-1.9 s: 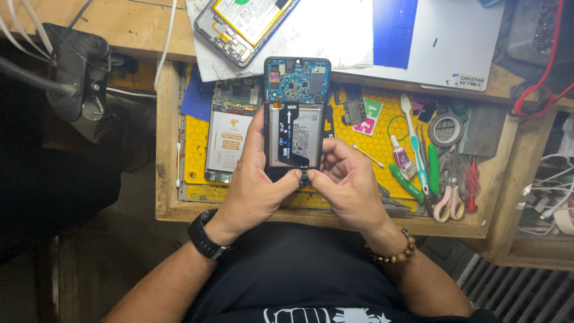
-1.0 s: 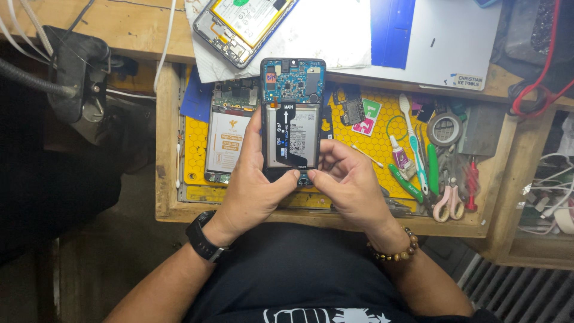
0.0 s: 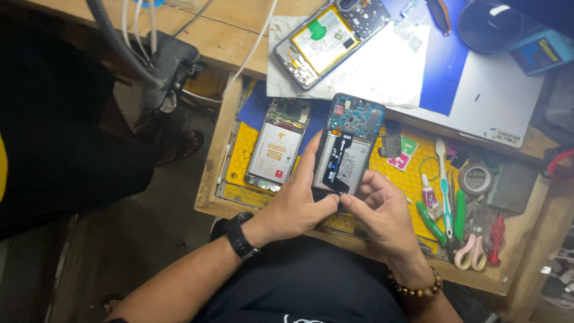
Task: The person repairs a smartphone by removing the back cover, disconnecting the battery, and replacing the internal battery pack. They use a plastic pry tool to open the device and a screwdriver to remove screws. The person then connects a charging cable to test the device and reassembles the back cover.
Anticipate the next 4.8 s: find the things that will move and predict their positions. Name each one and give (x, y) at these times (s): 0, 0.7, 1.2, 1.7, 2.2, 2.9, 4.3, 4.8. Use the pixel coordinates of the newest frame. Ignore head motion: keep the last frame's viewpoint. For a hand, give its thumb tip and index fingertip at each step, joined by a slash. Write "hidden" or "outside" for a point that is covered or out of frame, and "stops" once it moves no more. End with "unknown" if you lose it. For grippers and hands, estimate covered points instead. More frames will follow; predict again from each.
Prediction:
opened smartphone with blue circuit board: (348, 149) (355, 152) (351, 153) (349, 155) (349, 145) (357, 127) (342, 154) (353, 161)
grey charging cable with yellow tag: (153, 31) (153, 31) (146, 32) (119, 71) (153, 134) (101, 144) (207, 155) (204, 152)
left hand: (340, 195)/(321, 129) (132, 112)/(117, 93) (155, 78)/(150, 73) (132, 96)/(123, 91) (192, 194)/(191, 190) (171, 225)/(172, 219) (316, 184)/(323, 181) (320, 193)/(326, 191)
right hand: (343, 197)/(344, 181) (350, 198)/(353, 176) (349, 199)/(351, 178) (346, 199)/(347, 181) (344, 189)/(347, 171) (349, 168)/(351, 150) (389, 154)/(400, 141) (367, 136)/(387, 110)

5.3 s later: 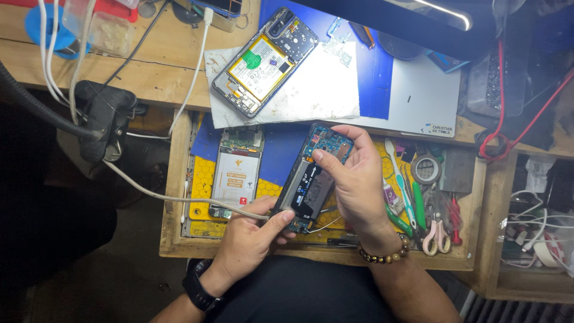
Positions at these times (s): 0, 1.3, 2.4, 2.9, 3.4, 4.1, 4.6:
opened smartphone with blue circuit board: (312, 178) (311, 170) (342, 154) (341, 158) (339, 158) (348, 156) (346, 157)
grey charging cable with yellow tag: (161, 196) (160, 195) (158, 202) (156, 203) (154, 207) (148, 205) (113, 231)
left hand: (289, 214)/(296, 208) (283, 207)/(291, 199) (268, 206)/(277, 183) (276, 206)/(269, 201) (278, 205)/(270, 202) (278, 208)/(256, 170) (306, 252)/(282, 220)
right hand: (318, 151)/(331, 128) (307, 192)/(305, 170) (320, 185)/(324, 162) (315, 184)/(321, 161) (314, 184)/(320, 162) (313, 177)/(325, 152) (315, 182)/(322, 162)

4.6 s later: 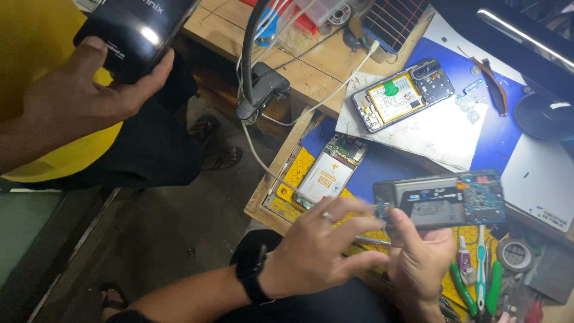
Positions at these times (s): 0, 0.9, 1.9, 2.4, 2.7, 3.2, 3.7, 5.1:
opened smartphone with blue circuit board: (439, 201) (424, 191) (434, 175) (417, 165) (418, 167) (413, 161) (404, 153) (408, 156)
left hand: (381, 261)/(370, 223) (440, 249)/(446, 184) (434, 171)/(468, 149) (410, 156)/(446, 139) (409, 155)/(448, 142) (402, 149)/(442, 137) (387, 136)/(434, 132) (395, 138)/(442, 129)
right hand: (399, 212)/(412, 197) (395, 233)/(395, 212) (421, 231)/(425, 228) (440, 204)/(448, 200) (447, 188)/(453, 190) (446, 190)/(453, 190) (442, 184)/(449, 181) (444, 185)/(451, 182)

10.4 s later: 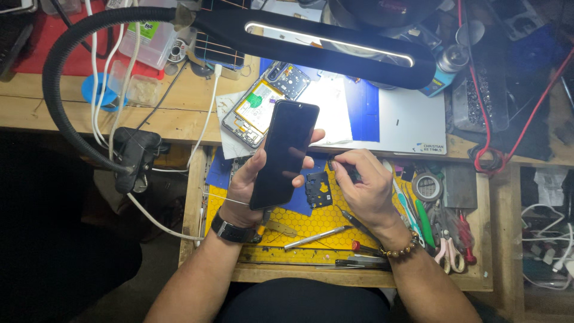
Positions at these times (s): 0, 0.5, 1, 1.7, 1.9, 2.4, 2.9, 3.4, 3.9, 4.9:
left hand: (259, 150)/(295, 117) (259, 150)/(295, 117) (263, 149)/(298, 117) (261, 147)/(296, 119) (260, 149)/(296, 117) (261, 149)/(296, 117) (263, 151)/(299, 118) (253, 154)/(293, 120) (255, 153)/(296, 120) (292, 174)/(307, 123)
right hand: (335, 164)/(338, 159) (335, 165)/(337, 160) (337, 161)/(339, 157) (329, 178)/(329, 171) (323, 182)/(325, 177) (322, 181)/(328, 179) (330, 181)/(337, 178) (336, 179)/(336, 174) (337, 191)/(334, 175) (323, 191)/(318, 169)

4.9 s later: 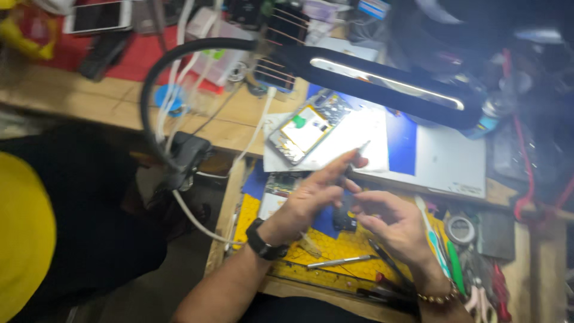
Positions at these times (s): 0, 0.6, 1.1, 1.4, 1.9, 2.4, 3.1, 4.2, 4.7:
opened smartphone with blue circuit board: (339, 184) (370, 182) (375, 184) (379, 190) (373, 182) (370, 180) stops
left hand: (341, 192)/(359, 151) (379, 214)/(388, 168) (388, 215)/(378, 149) (368, 193)/(368, 167) (350, 195)/(361, 174) (348, 193)/(358, 172) (347, 195)/(356, 172) (346, 201)/(356, 173) (351, 211)/(355, 173)
right hand: (362, 218)/(358, 196) (398, 203)/(384, 188) (391, 194)/(385, 182) (395, 198)/(385, 184) (400, 194)/(384, 182) (383, 196)/(370, 193) stops

